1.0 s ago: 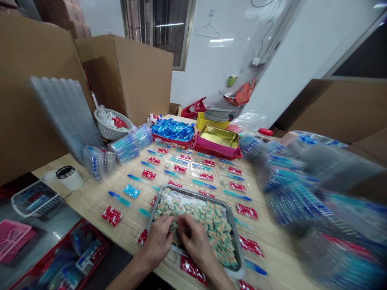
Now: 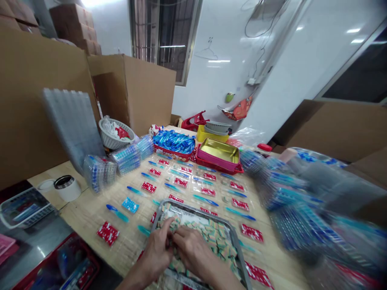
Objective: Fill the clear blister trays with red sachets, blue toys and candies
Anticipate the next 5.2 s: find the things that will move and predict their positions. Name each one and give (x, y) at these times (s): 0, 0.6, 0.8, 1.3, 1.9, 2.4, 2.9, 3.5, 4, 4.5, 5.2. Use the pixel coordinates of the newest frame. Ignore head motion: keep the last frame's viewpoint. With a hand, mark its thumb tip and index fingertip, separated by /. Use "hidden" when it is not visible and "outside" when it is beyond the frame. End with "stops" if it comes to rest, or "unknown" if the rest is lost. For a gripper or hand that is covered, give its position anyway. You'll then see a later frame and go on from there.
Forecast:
small stack of tan and green candies: (172, 234) (164, 186) (163, 185) (165, 185) (162, 195) stops
small stack of tan and green candies: hidden hidden hidden hidden hidden (164, 215) (165, 214) (171, 230) (171, 239) (170, 240) (166, 235)
left hand: (168, 249)/(175, 219) (165, 239)/(166, 224) (163, 239)/(165, 226) (160, 238)/(164, 229) (156, 230)/(160, 228) (159, 225)/(163, 226) (160, 223)/(164, 225) (168, 239)/(174, 235) (165, 247)/(173, 243) (165, 247)/(173, 244) (162, 242)/(168, 240)
right hand: (177, 246)/(172, 249) (167, 192)/(165, 192) (166, 193)/(164, 194) (168, 193)/(165, 194) (172, 215)/(169, 215) (169, 223)/(165, 219) (173, 217)/(168, 219) (180, 239)/(175, 235) (179, 248)/(174, 242) (177, 250)/(172, 242) (178, 226)/(176, 226)

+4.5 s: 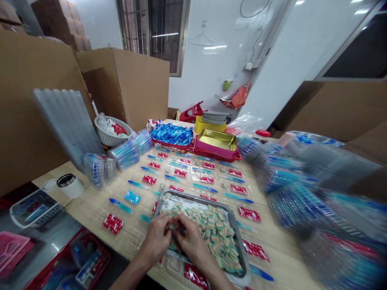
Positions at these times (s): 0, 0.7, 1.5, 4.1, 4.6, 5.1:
small stack of tan and green candies: (172, 226) (167, 221) (170, 221) (155, 148) (155, 151) hidden
left hand: (167, 231)/(174, 229) (164, 228)/(169, 225) (165, 227)/(170, 217) unknown
right hand: (178, 233)/(173, 227) (178, 213)/(177, 213) (178, 228)/(170, 222) (156, 152)/(155, 152) (157, 153)/(155, 154) (167, 164)/(164, 164)

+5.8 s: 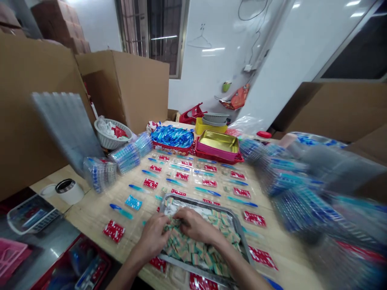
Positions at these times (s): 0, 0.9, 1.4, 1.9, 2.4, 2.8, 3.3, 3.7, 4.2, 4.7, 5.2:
small stack of tan and green candies: hidden (178, 220) (179, 220) (175, 228) (176, 228) (175, 227) (175, 226) (175, 226) (174, 228) stops
left hand: (167, 231)/(171, 226) (174, 226)/(176, 224) (173, 225)/(180, 214) (169, 237)/(177, 225) (169, 237)/(178, 229) (170, 236)/(179, 227) (171, 235)/(179, 228) (170, 238)/(180, 226) (170, 235)/(179, 220) stops
right hand: (186, 228)/(173, 220) (194, 231)/(186, 227) (188, 228)/(181, 218) (183, 235)/(176, 234) (183, 235)/(178, 233) (183, 235)/(176, 233) (181, 231)/(177, 233) (178, 228)/(174, 233) (182, 234)/(171, 227) (181, 234)/(173, 228) (176, 234)/(173, 239)

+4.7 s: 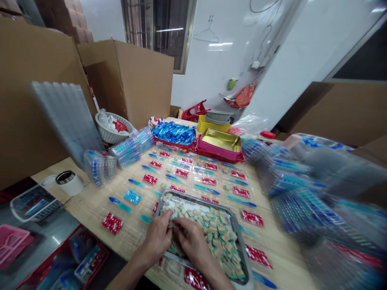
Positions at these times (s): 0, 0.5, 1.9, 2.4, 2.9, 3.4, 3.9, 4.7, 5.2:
small stack of tan and green candies: (172, 225) (170, 224) (146, 159) (148, 158) (147, 160) stops
small stack of tan and green candies: hidden hidden hidden hidden hidden hidden hidden (173, 205) (174, 220)
right hand: (178, 228)/(170, 223) (173, 228)/(170, 234) (148, 159)/(147, 159) (151, 159)/(149, 161) (152, 163)/(149, 164) (179, 210)/(177, 203) (181, 205)/(179, 207) (181, 208)/(176, 207) (182, 226)/(174, 226)

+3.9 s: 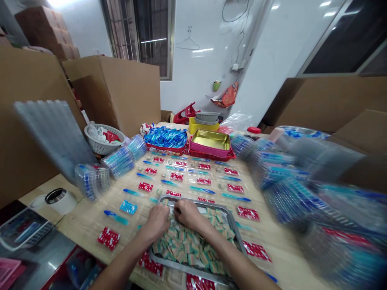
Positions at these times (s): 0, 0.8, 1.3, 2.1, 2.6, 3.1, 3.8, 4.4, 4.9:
small stack of tan and green candies: hidden (169, 211) (170, 227) (170, 247) (171, 243) (172, 242) (169, 239) (140, 183) (129, 179)
left hand: (165, 218)/(167, 218) (161, 217)/(169, 213) (164, 231)/(174, 224) (166, 258)/(175, 240) (168, 251)/(177, 237) (169, 250)/(178, 237) (170, 250)/(173, 219) (165, 244)/(168, 226) unknown
right hand: (178, 210)/(176, 212) (178, 213)/(173, 213) (179, 232)/(171, 232) (179, 253)/(176, 250) (180, 249)/(175, 245) (182, 248)/(175, 246) (177, 244)/(173, 251) (146, 184)/(147, 184) (136, 182)/(134, 182)

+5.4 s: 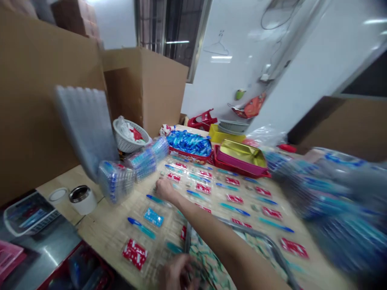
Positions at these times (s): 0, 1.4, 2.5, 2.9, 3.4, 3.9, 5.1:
left hand: (196, 283)/(195, 262) (191, 263)/(197, 263) (209, 277)/(217, 272) (211, 282)/(222, 269) (210, 282)/(219, 278) (212, 288)/(219, 273) (216, 288)/(221, 256)
right hand: (157, 191)/(156, 188) (223, 269)/(216, 267) (230, 281)/(221, 274) (227, 281)/(219, 274) (229, 283)/(223, 283) (236, 283)/(232, 277) (233, 287)/(220, 285)

